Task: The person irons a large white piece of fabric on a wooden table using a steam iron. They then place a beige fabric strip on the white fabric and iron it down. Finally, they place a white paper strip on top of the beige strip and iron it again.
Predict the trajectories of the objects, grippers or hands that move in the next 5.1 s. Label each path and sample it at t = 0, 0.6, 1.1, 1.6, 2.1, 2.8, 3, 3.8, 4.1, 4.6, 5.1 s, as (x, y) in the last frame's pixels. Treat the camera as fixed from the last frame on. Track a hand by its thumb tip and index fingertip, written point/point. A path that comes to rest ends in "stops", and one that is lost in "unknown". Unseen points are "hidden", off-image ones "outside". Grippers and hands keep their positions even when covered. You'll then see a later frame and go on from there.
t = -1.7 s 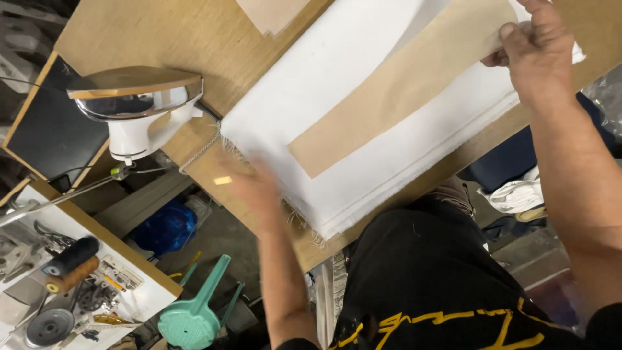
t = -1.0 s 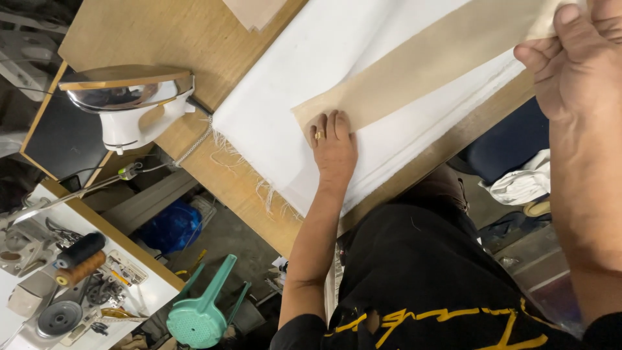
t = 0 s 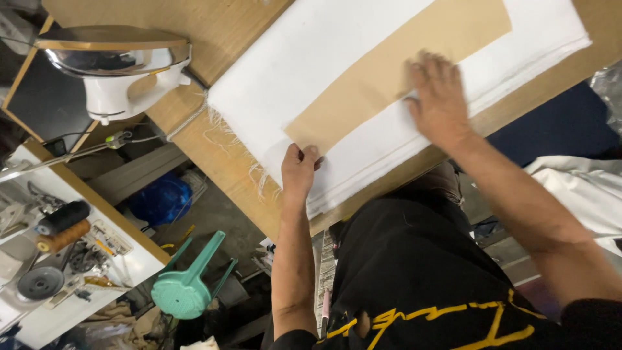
beige fabric strip: (398, 68) (384, 71) (388, 68) (391, 65) (401, 54) (410, 47) stops
left hand: (310, 145)/(306, 155) (312, 163)/(301, 150) (339, 158)/(315, 138) (342, 157)/(320, 138) (347, 153)/(317, 139) (455, 105)/(455, 87) (459, 102)/(456, 85) (459, 102)/(462, 83) (458, 103)/(461, 86) (439, 119)/(442, 107) (423, 124)/(427, 111)
right hand: (408, 94)/(411, 60) (452, 53)/(483, 16) (451, 52)/(488, 10) (451, 41)/outside (484, 20)/outside outside outside outside outside unknown

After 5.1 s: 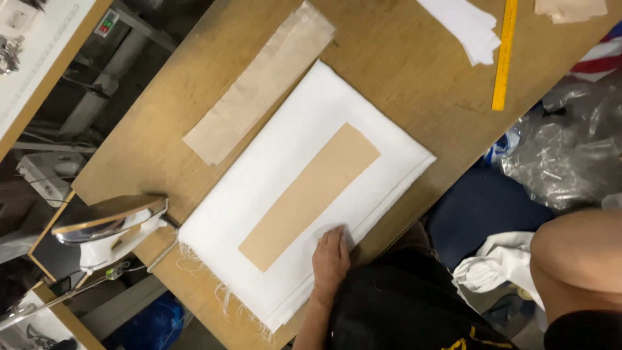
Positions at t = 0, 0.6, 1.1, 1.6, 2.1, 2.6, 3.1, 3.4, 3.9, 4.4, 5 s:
stack of white paper pieces: (464, 23) outside outside outside outside outside outside outside outside outside outside
narrow white paper strip: hidden hidden hidden hidden hidden hidden outside outside outside outside (381, 96)
narrow white paper strip: hidden outside outside outside outside outside (389, 22) (384, 12) stops
left hand: (341, 239)/(342, 228) (338, 232)/(340, 225) (338, 231)/(338, 228) (338, 232)/(337, 230) (338, 231)/(339, 229) (382, 46)/(358, 35) outside (371, 36)/(369, 38) (402, 64)/(395, 69) (420, 19)/(405, 44) (358, 80)/(363, 81)
right hand: (556, 18)/(516, 44) (442, 34)/(474, 7) (452, 34)/(469, 22) outside outside outside/(401, 8) (422, 67)/(428, 25) (431, 48)/(434, 27) (458, 15)/(466, 11) (429, 47)/(422, 43) (395, 145)/(381, 151)

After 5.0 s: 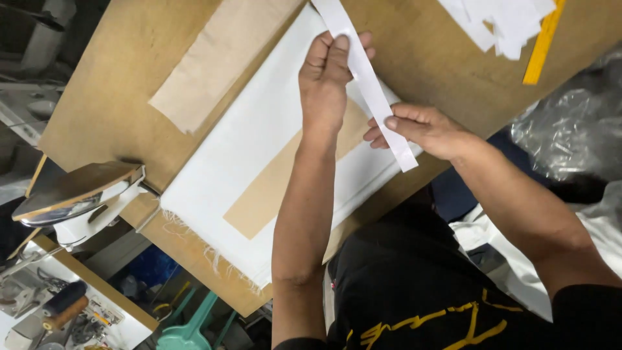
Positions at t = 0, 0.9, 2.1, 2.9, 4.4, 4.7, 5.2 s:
narrow white paper strip: (367, 83) outside outside outside hidden hidden hidden
narrow white paper strip: hidden hidden outside (393, 4) hidden hidden hidden
narrow white paper strip: outside outside outside outside (342, 164) (311, 182) (294, 153)
left hand: (345, 40)/(352, 41) (396, 37)/(389, 34) outside (470, 68)/(466, 96) (347, 217)/(355, 205) (268, 240)/(276, 232) (234, 209)/(240, 203)
right hand: (388, 122)/(372, 125) (472, 19)/(478, 2) outside outside (344, 141)/(341, 147) (331, 148)/(321, 153) (338, 111)/(346, 117)

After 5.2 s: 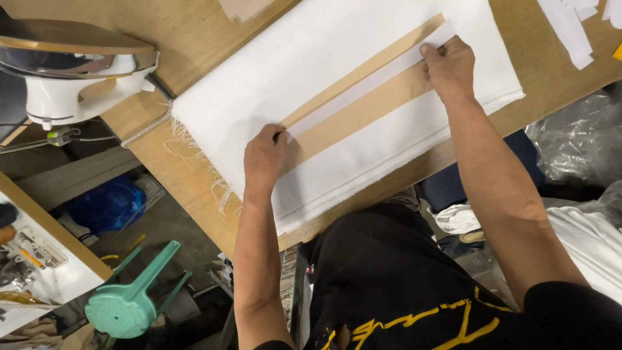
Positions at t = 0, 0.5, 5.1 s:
narrow white paper strip: (367, 84) (354, 91) (354, 94)
left hand: (279, 137)/(283, 134) (252, 169)/(244, 157) (267, 169)/(267, 150)

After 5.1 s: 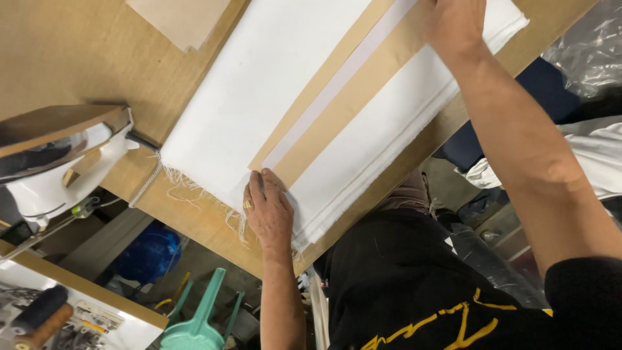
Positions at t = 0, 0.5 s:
narrow white paper strip: (336, 84) (324, 97)

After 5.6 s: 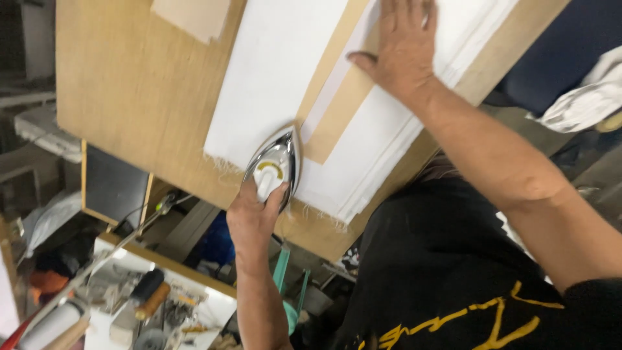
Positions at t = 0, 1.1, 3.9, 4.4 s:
white and chrome iron: (272, 169) (277, 163) (287, 138) (288, 138)
left hand: (287, 190)/(256, 180) (294, 182)/(266, 182) (307, 154)/(274, 155) (306, 149)/(271, 153)

